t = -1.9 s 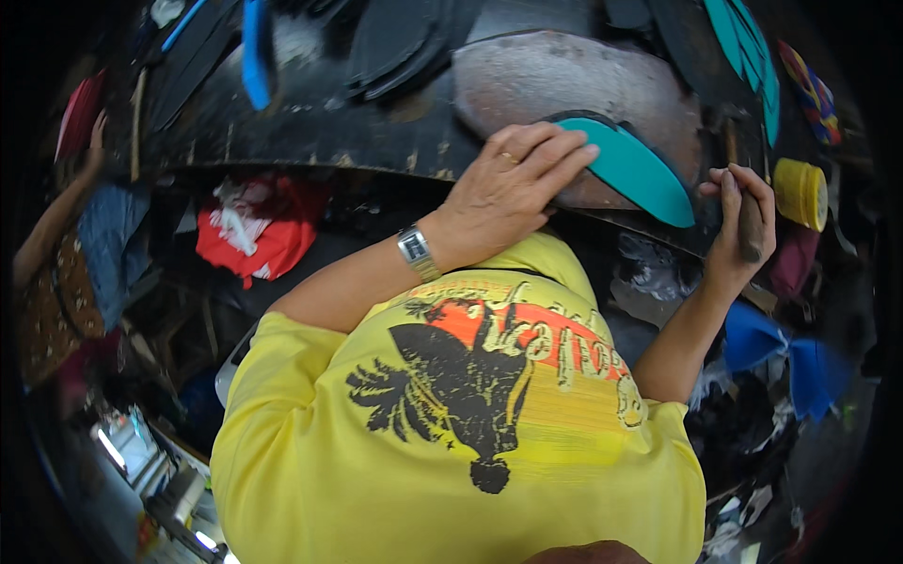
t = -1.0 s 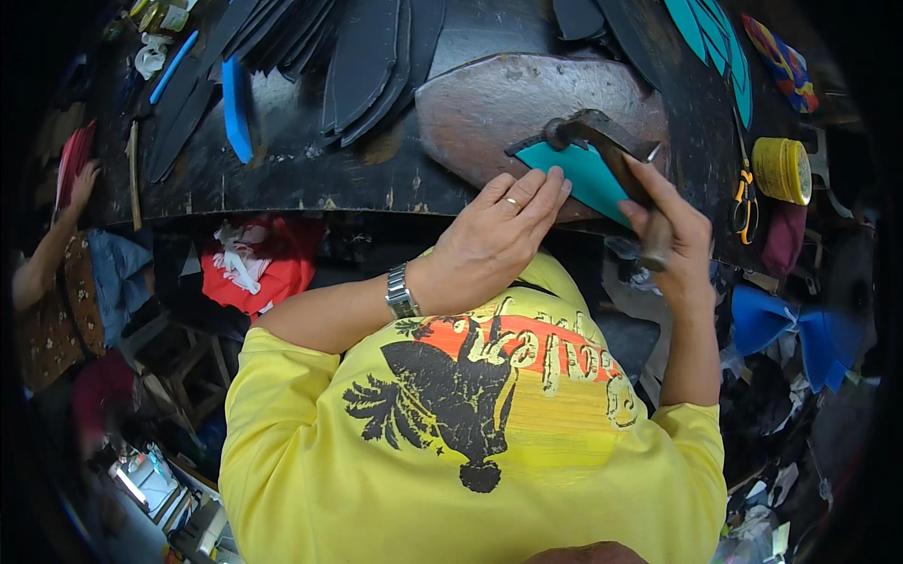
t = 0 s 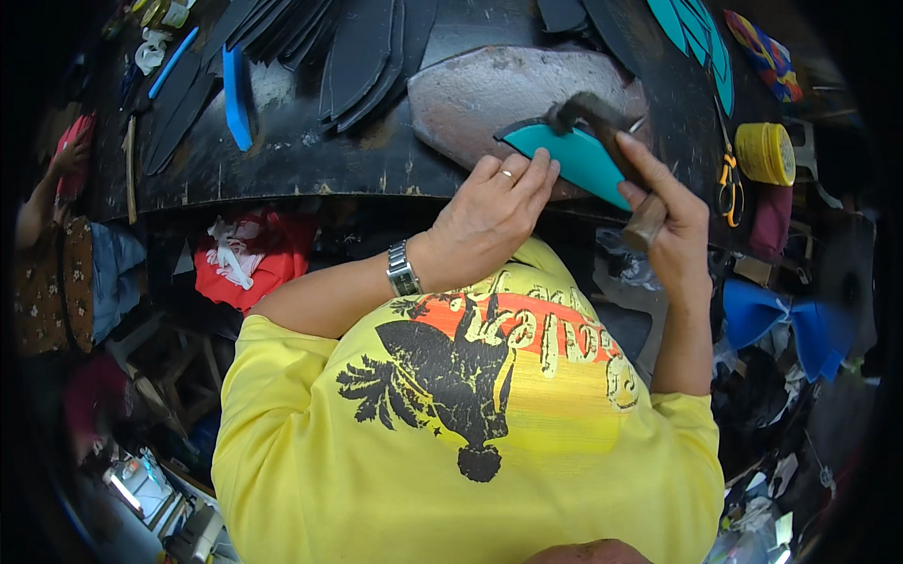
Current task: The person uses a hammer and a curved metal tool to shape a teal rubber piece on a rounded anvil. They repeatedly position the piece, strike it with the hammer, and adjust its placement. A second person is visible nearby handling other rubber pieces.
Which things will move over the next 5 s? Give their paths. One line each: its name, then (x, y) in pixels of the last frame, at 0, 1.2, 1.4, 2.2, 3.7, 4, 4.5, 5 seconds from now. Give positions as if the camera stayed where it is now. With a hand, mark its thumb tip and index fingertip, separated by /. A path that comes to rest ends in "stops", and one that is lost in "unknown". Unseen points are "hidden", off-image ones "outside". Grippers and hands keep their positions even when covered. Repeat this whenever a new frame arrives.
wooden-handled metal hammer: (612, 138) hidden hidden hidden hidden hidden (685, 145) (685, 145)
wooden-handled awl: (646, 221) hidden hidden (665, 190) (648, 205) (649, 208) (767, 210) (722, 91)
teal and black rubber piece: (574, 159) (547, 138) (553, 137) (528, 157) (469, 194) (446, 171) (681, 76) (630, 12)
left hand: (522, 219)/(552, 168) (587, 152)/(578, 134) (597, 172)/(590, 138) (595, 163)/(578, 144) (592, 193)/(574, 174) (561, 149)/(539, 126) (447, 95)/(453, 81) (467, 133)/(466, 122)
right hand: (623, 192)/(623, 140) (733, 139)/(698, 110) (686, 157)/(664, 129) (621, 178)/(625, 168) (614, 191)/(613, 181) (603, 193)/(611, 179) (738, 166)/(752, 158) (681, 56)/(692, 58)

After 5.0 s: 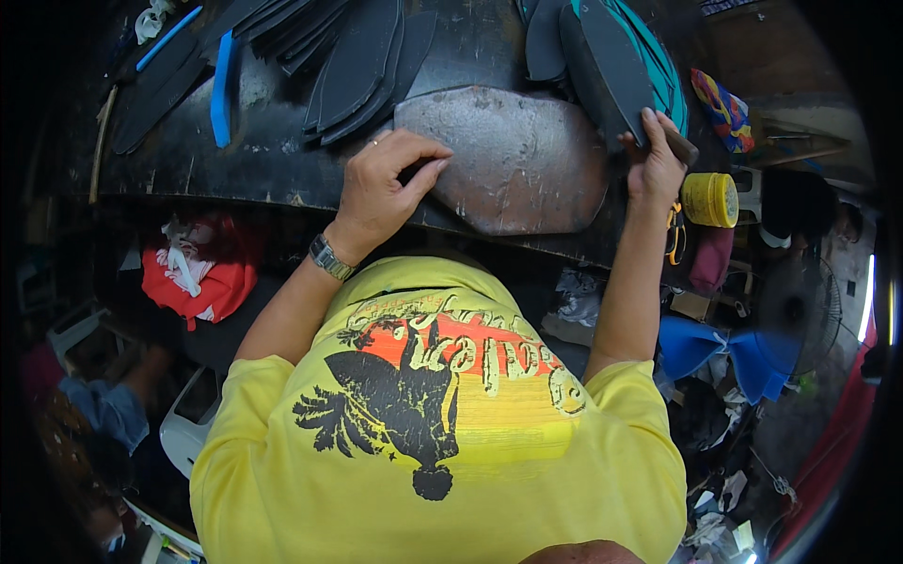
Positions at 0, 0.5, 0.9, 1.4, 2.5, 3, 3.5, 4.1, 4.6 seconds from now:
wooden-handled awl: (677, 144) (646, 138) (613, 187) (683, 250) (571, 218) (558, 224) stops
teal and black rubber piece: (610, 70) (586, 74) stops
teal and black rubber piece: (353, 63) (353, 63) (369, 46) (548, 141) (533, 205) (531, 202) (523, 203) stops
left hand: (440, 164)/(441, 154) (437, 166)/(439, 154) (368, 97)/(355, 67) (468, 123)/(474, 103) (493, 198)/(507, 187) (494, 195)/(506, 182) (479, 198)/(490, 186) (484, 201)/(490, 187) (477, 200)/(487, 187)
right hand: (644, 110)/(653, 112) (617, 113)/(621, 113) (577, 164)/(586, 158) (690, 234)/(667, 208) (538, 198)/(547, 199) (523, 202)/(533, 202) (523, 207)/(535, 206) (520, 206)/(530, 205) (517, 209)/(526, 205)

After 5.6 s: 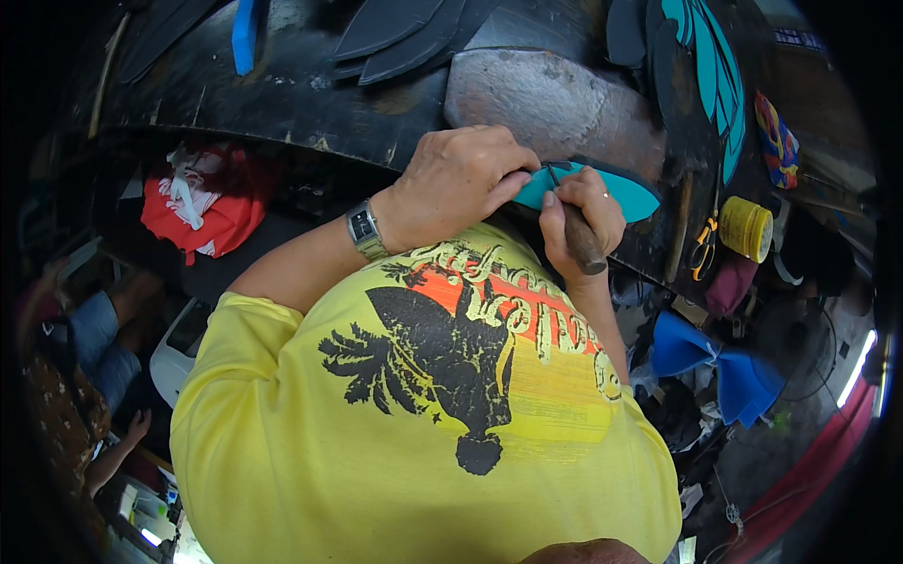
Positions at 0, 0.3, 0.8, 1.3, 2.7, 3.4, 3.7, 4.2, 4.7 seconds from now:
wooden-handled awl: (578, 231) (596, 225) (597, 225) (584, 228) (577, 228) (577, 228) (580, 215) (583, 221) (582, 223)

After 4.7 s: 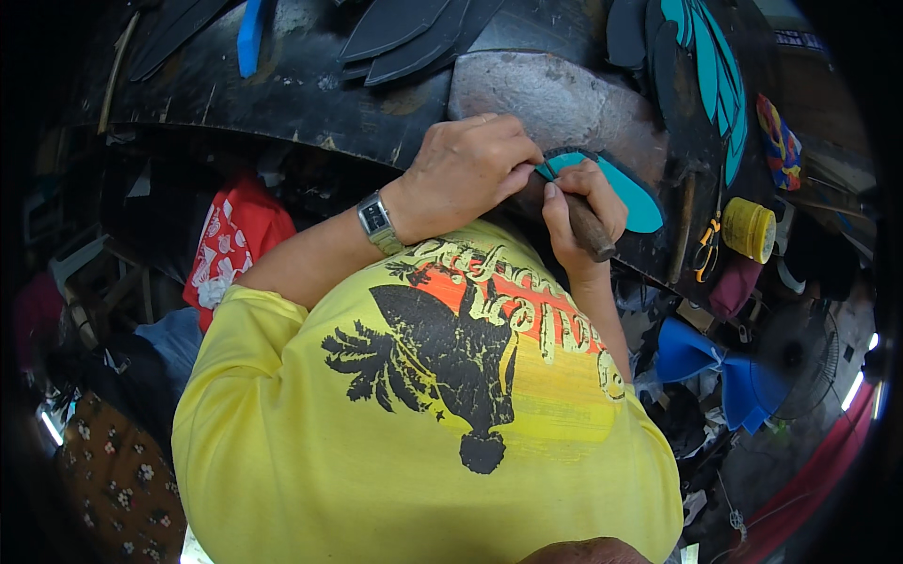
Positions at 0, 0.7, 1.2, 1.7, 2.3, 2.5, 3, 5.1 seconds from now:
wooden-handled metal hammer: (687, 209) (687, 209) (687, 209) (731, 196) (609, 186) (578, 208) (658, 196) (611, 206)
wooden-handled awl: (584, 223) (583, 224) (694, 241) (700, 281) (629, 277) (597, 276) (661, 269) (597, 303)
teal and black rubber piece: (595, 182) (599, 182) (606, 187) (603, 189) (599, 190) (600, 191) (612, 207) (588, 108)
left hand: (525, 173)/(528, 159) (505, 186)/(513, 176) (536, 221)/(566, 181) (520, 226)/(553, 180) (519, 233)/(558, 177) (513, 230)/(556, 175) (561, 234)/(599, 190) (579, 101)/(572, 72)
right hand: (546, 190)/(558, 186) (545, 188)/(555, 187) (682, 214)/(700, 215) (682, 235)/(700, 222) (591, 240)/(620, 205) (567, 252)/(583, 211) (634, 238)/(662, 206) (594, 254)/(618, 225)

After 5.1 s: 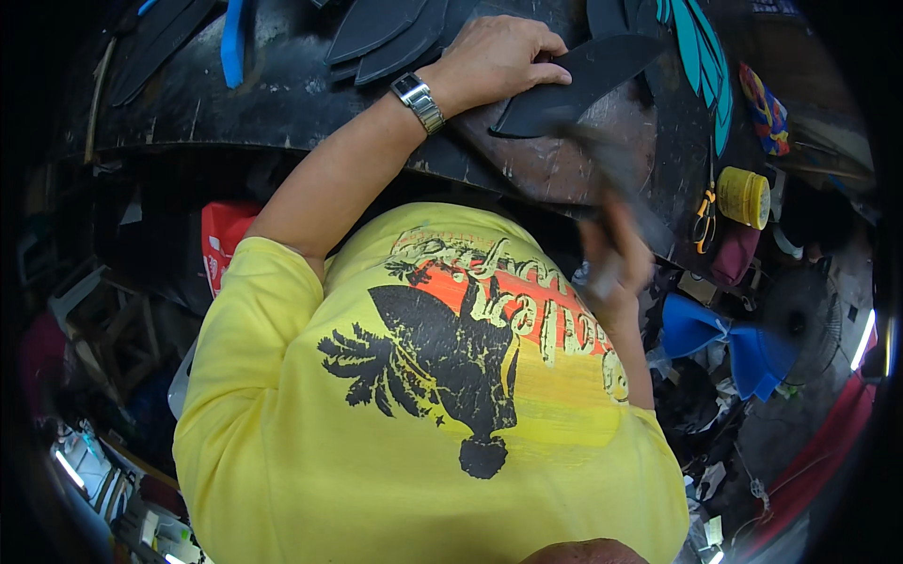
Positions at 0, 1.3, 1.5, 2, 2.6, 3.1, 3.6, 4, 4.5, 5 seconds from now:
wooden-handled metal hammer: (610, 176) (701, 153) (624, 147) (676, 153) (682, 181) stops
wooden-handled awl: (604, 275) (676, 266) (631, 222) (660, 197) (605, 168) (603, 171) (657, 211) (633, 153) (621, 133) (622, 146)
teal and black rubber piece: (576, 85) (572, 77) (574, 76) (576, 55) (648, 40) (654, 48) stops
teal and black rubber piece: (378, 21) (378, 21) (378, 21) (378, 21) (378, 21) outside outside (588, 131) stops
left hand: (565, 79)/(556, 52) (564, 67)/(547, 53) (564, 66)/(547, 50) (562, 48)/(556, 31) (654, 46)/(639, 3) (391, 51)/(373, 4) (417, 13)/outside (543, 126)/(543, 102) (541, 118)/(552, 106) (538, 119)/(555, 111)
right hand: (595, 228)/(617, 196) (631, 201)/(674, 164) (610, 192)/(634, 149) (655, 170)/(681, 151) (594, 142)/(611, 122) (593, 145)/(606, 128) (644, 187)/(642, 144) (597, 118)/(592, 112) (592, 112)/(592, 107) (586, 118)/(590, 126)

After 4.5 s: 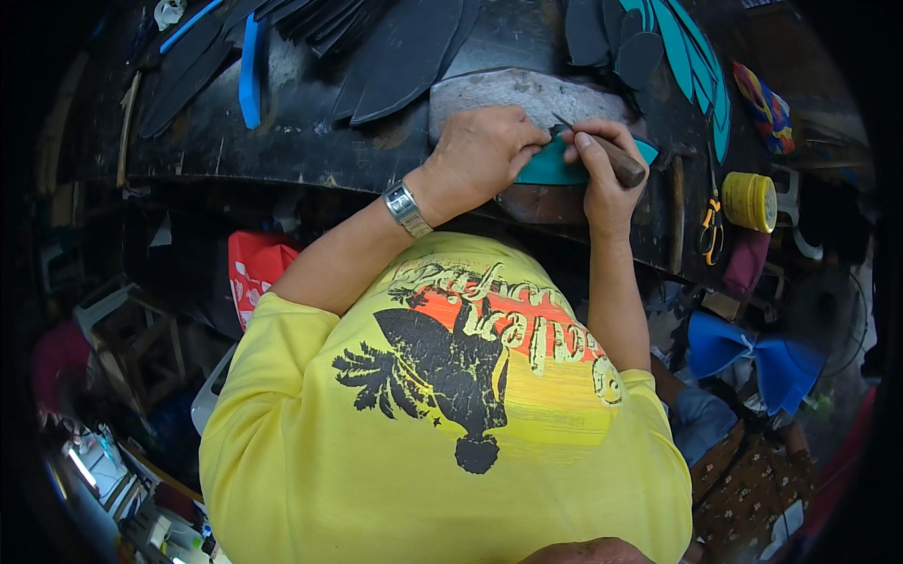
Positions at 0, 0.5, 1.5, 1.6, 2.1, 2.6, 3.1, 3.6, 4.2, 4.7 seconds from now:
wooden-handled awl: (610, 155) (611, 168) (599, 179) (602, 178) (608, 174) (606, 173) (601, 174) (591, 179) stops
left hand: (531, 149)/(542, 136) (528, 151)/(544, 140) (517, 164)/(527, 150) (517, 164)/(528, 150) (515, 168)/(527, 153) (515, 169)/(526, 152) (516, 169)/(525, 153) (517, 174)/(514, 150) unknown
right hand: (579, 137)/(579, 133) (574, 145)/(579, 151) (563, 153)/(569, 157) (564, 152)/(571, 156) (566, 154)/(571, 158) (565, 155)/(570, 161) (560, 157)/(565, 159) (545, 159)/(555, 161) (556, 156)/(562, 159) (552, 157)/(558, 160)

